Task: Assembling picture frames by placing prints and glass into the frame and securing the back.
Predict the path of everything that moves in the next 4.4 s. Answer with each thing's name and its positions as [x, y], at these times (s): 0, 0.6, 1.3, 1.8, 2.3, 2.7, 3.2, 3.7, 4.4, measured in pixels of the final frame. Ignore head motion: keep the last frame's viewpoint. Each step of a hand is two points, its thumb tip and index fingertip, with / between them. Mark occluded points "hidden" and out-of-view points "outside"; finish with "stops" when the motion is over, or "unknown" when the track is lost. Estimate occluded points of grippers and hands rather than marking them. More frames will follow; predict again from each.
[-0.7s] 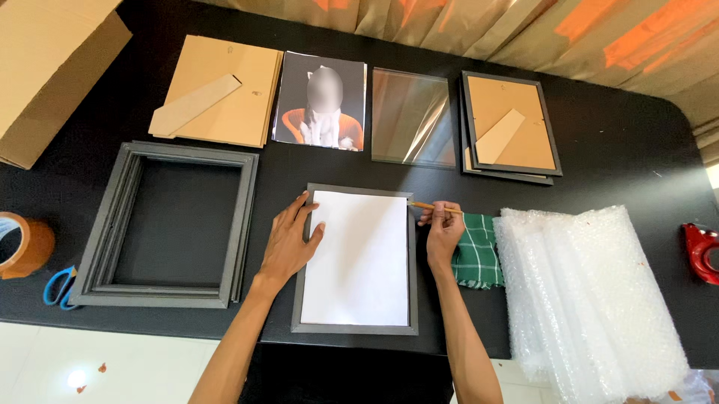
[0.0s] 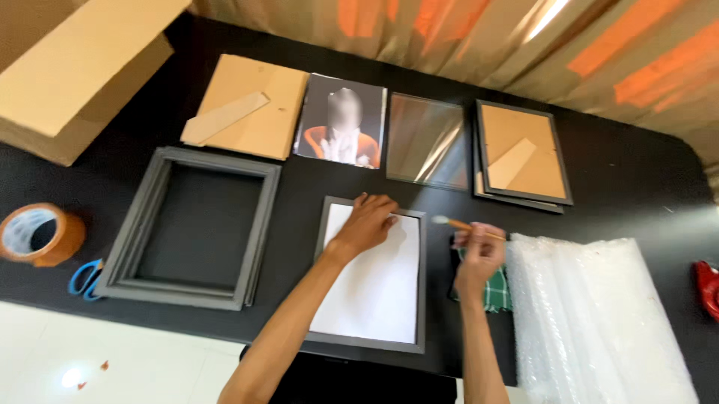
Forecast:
small wooden paintbrush: [470, 228] [281, 218] [284, 227] stops
robot art print with white back: [366, 274] [365, 279] [379, 295] [376, 304] [376, 281] [364, 251] [374, 172] [353, 126] [342, 121]
left hand: [395, 221]/[395, 219] [395, 244]/[401, 241] [391, 263]/[400, 269] [364, 268]/[371, 262] [317, 224]/[333, 206] [319, 244]/[320, 239] [315, 268]/[318, 250] [323, 268]/[323, 242] [323, 267]/[324, 244]
right hand: [480, 226]/[476, 227] [284, 231]/[278, 229] [465, 241]/[460, 233] [412, 267]/[382, 255] [413, 265]/[413, 251] [398, 265]/[402, 257] [408, 194]/[408, 193] [385, 144]/[384, 146] [374, 135]/[372, 135]

